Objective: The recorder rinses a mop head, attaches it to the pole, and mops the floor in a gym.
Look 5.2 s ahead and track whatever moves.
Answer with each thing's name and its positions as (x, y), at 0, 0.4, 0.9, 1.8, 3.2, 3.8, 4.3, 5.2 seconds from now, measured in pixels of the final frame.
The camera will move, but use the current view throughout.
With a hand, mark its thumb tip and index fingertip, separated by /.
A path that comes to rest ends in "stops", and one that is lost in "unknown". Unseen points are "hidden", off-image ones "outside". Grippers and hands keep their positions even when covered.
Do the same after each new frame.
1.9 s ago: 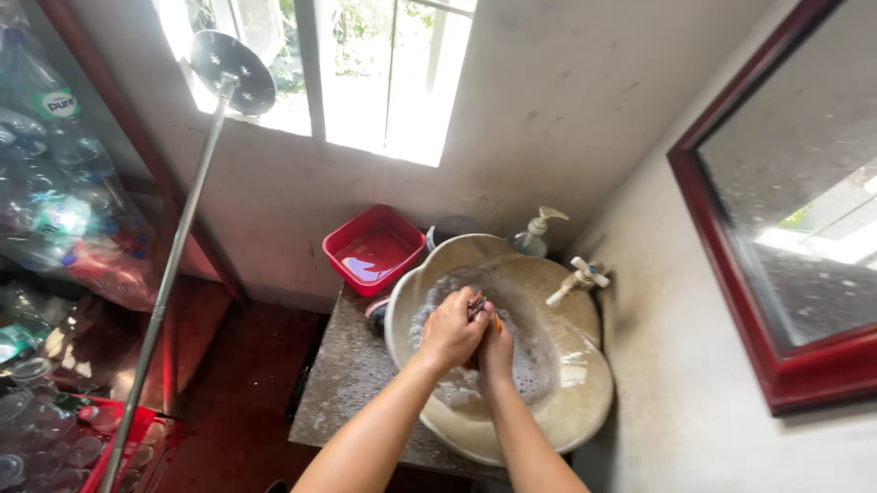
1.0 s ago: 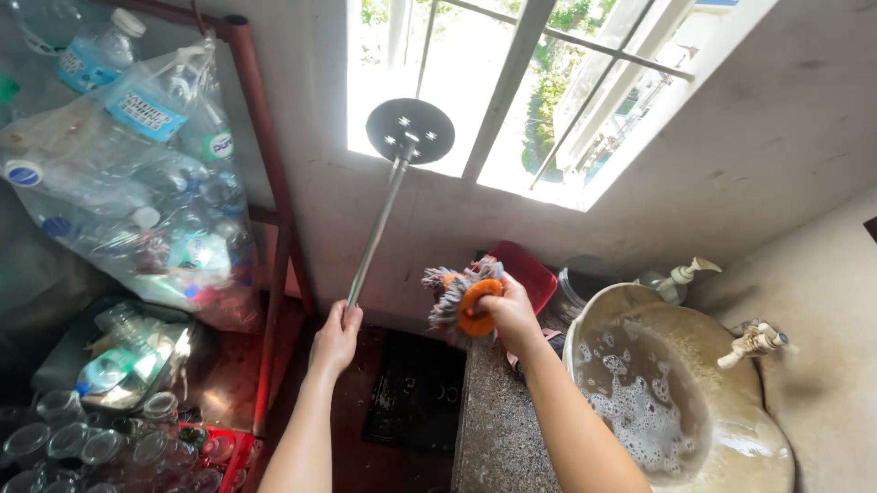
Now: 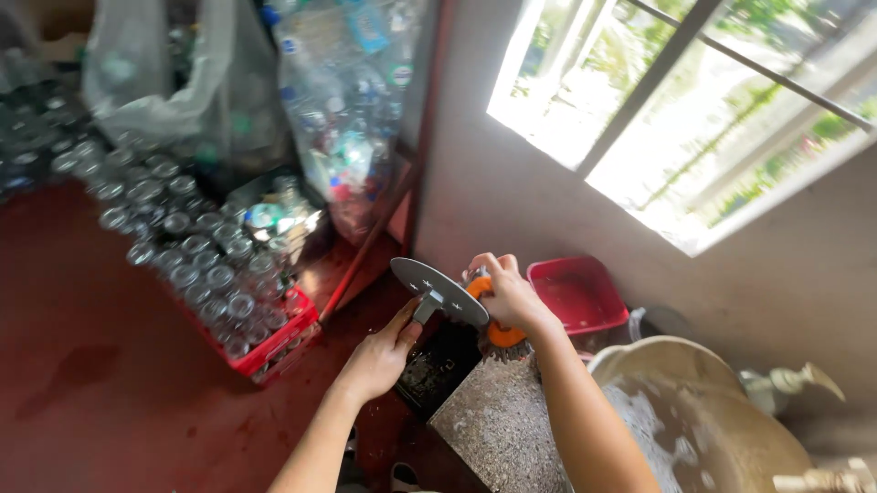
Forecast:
orange and grey fringed mop pad: (499, 326) (387, 359) (14, 448) outside outside outside outside outside
round grey mop disc: (438, 290) (289, 384) outside outside outside outside outside outside
left hand: (414, 330)/(414, 302) (278, 425)/(283, 389) outside outside outside outside outside outside
right hand: (490, 303)/(474, 267) (356, 341)/(355, 329) (37, 445)/(40, 428) outside outside outside outside outside

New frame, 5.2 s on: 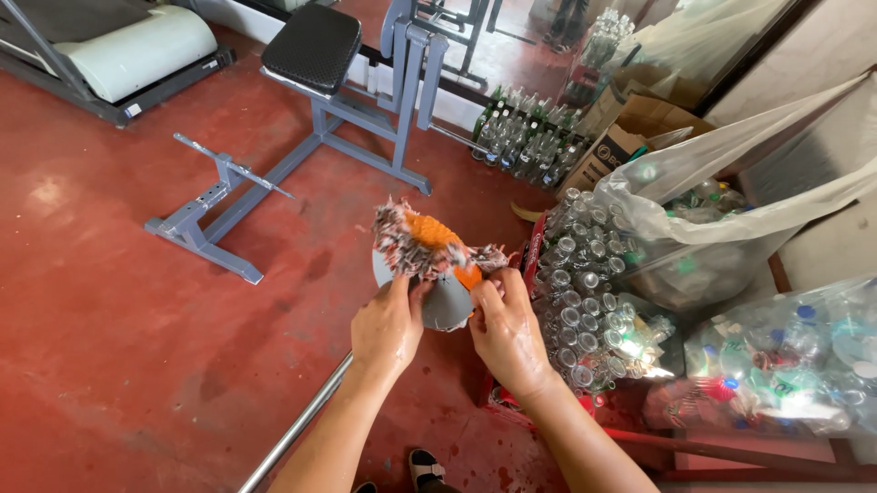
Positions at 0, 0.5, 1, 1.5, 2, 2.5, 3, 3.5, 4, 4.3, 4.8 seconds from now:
orange and grey fringed mop pad: (433, 242) (486, 304) (496, 359) (500, 344) (459, 286) (424, 269) (399, 289) (402, 285) (415, 267) (436, 274) (457, 236)
round grey mop disc: (436, 296) (445, 281) (437, 335) (449, 334) (451, 336) (483, 342) (467, 358) (461, 366) (448, 352) (435, 338) (416, 272)
long metal mop pole: (297, 425) (337, 419) (370, 413) (387, 401) (383, 409) hidden hidden hidden outside outside hidden
left hand: (426, 289)/(411, 276) (443, 274)/(419, 257) (424, 317)/(431, 346) (445, 299)/(446, 356) (442, 311)/(450, 352) (490, 352)/(427, 282) (471, 368)/(418, 290) (470, 384)/(424, 299) (455, 374)/(417, 287) (456, 356)/(416, 282) (439, 274)/(401, 219)
right hand: (480, 309)/(477, 302) (492, 304)/(508, 286) (503, 319)/(496, 309) (501, 321)/(501, 317) (491, 335)/(469, 296) (463, 332)/(451, 308) (455, 331)/(443, 300) (454, 349)/(445, 306) (463, 352)/(456, 276) (533, 315)/(507, 281) (473, 334)/(466, 336)

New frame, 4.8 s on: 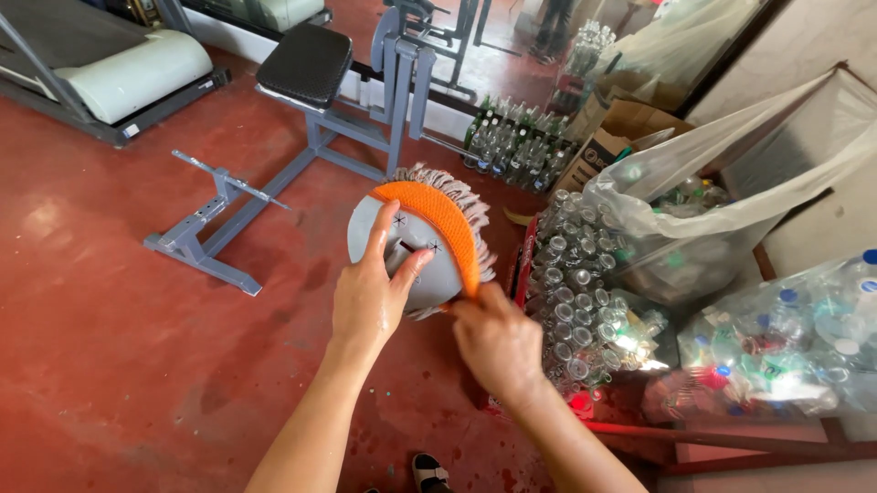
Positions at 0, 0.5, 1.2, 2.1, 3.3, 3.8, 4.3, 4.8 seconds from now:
orange and grey fringed mop pad: (445, 219) (450, 234) (397, 329) (347, 251) outside outside outside outside
round grey mop disc: (408, 252) (411, 256) (383, 335) (373, 327) (110, 310) (39, 253) outside outside
long metal mop pole: hidden hidden (141, 466) (108, 364) outside outside outside outside
left hand: (430, 253)/(394, 204) (439, 269)/(413, 215) (373, 345)/(379, 303) (325, 265)/(336, 240) outside outside outside outside
right hand: (464, 312)/(458, 314) (398, 376)/(398, 374) (391, 283)/(363, 272) (316, 240)/(321, 247) outside outside outside outside

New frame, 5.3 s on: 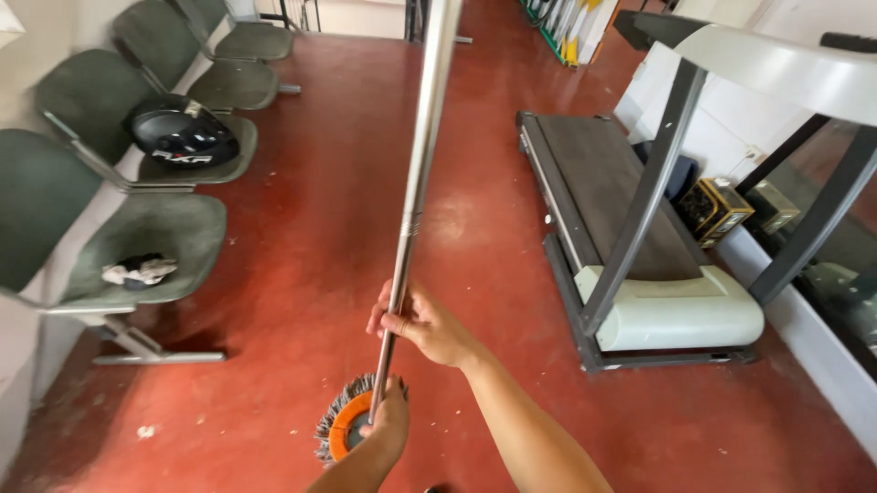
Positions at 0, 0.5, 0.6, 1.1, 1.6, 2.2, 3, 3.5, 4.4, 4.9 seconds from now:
orange and grey fringed mop pad: (351, 422) (404, 431) stops
round grey mop disc: (359, 430) (400, 428) stops
long metal mop pole: (414, 205) (568, 185) (571, 215) (463, 399) (445, 476) outside outside outside outside outside
left hand: (357, 423)/(375, 406) (419, 377)/(421, 381) (405, 381)/(396, 373) (410, 383)/(423, 412) (412, 407)/(417, 408) (470, 490)/(454, 477) outside (440, 492)/outside outside (432, 477)/(430, 482)
right hand: (386, 321)/(384, 302) (461, 258)/(473, 248) (462, 278)/(474, 270) (418, 390)/(421, 386) (479, 417)/(467, 426) outside outside outside (441, 485)/(446, 485) (429, 486)/(424, 479)

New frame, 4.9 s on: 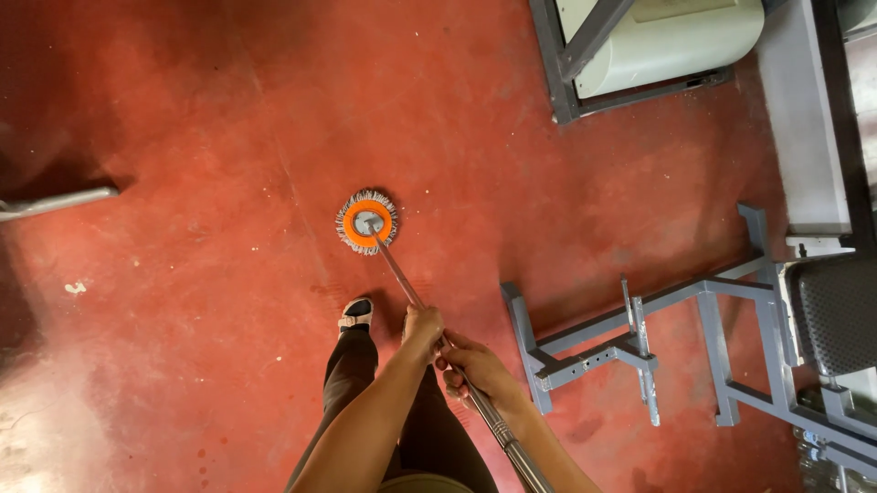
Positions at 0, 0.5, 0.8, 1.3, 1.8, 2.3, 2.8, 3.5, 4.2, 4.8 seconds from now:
orange and grey fringed mop pad: (367, 222) (367, 222) (367, 222) (367, 222) (367, 222) (370, 213) (355, 197) (266, 72) outside outside
round grey mop disc: (367, 222) (367, 222) (367, 222) (367, 222) (367, 222) (369, 212) (355, 197) (268, 71) outside outside
long metal mop pole: (460, 367) (455, 363) (441, 354) (427, 306) (432, 262) (440, 254) (462, 212) outside outside outside
left hand: (431, 311)/(427, 312) (423, 302)/(416, 303) (419, 302)/(417, 306) (410, 259)/(411, 266) (415, 232)/(416, 239) (414, 205)/(419, 220) (344, 216)/(346, 211) outside outside outside
right hand: (444, 354)/(436, 346) (435, 325)/(427, 324) (420, 313)/(421, 313) (411, 271)/(408, 267) (413, 222)/(420, 229) (429, 229)/(431, 204) (399, 175)/(397, 175) outside outside outside

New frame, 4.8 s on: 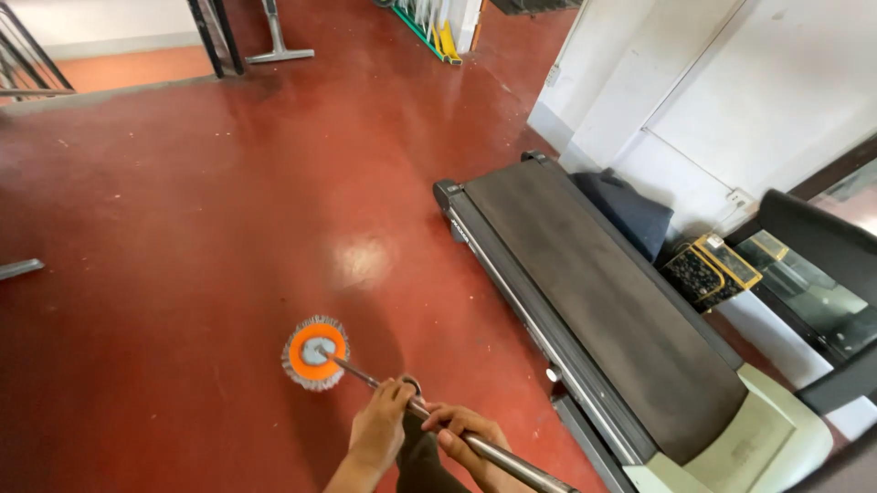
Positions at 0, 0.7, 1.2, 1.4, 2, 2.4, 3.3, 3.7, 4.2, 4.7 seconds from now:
orange and grey fringed mop pad: (317, 352) (320, 166) (333, 110) (352, 108) (403, 51) (431, 21) outside outside outside outside
round grey mop disc: (318, 352) (320, 166) (333, 110) (353, 108) (403, 51) (432, 20) outside outside outside outside
long metal mop pole: (452, 427) (382, 143) (350, 54) (365, 43) outside outside outside outside outside outside
left hand: (401, 412)/(411, 394) (367, 157)/(372, 148) (350, 76)/(351, 72) (368, 66)/(369, 65) (423, 6)/(423, 4) outside outside outside outside outside
right hand: (441, 440)/(451, 454) (375, 128)/(391, 141) (340, 36)/(353, 51) (357, 26)/(371, 38) outside outside outside outside outside outside

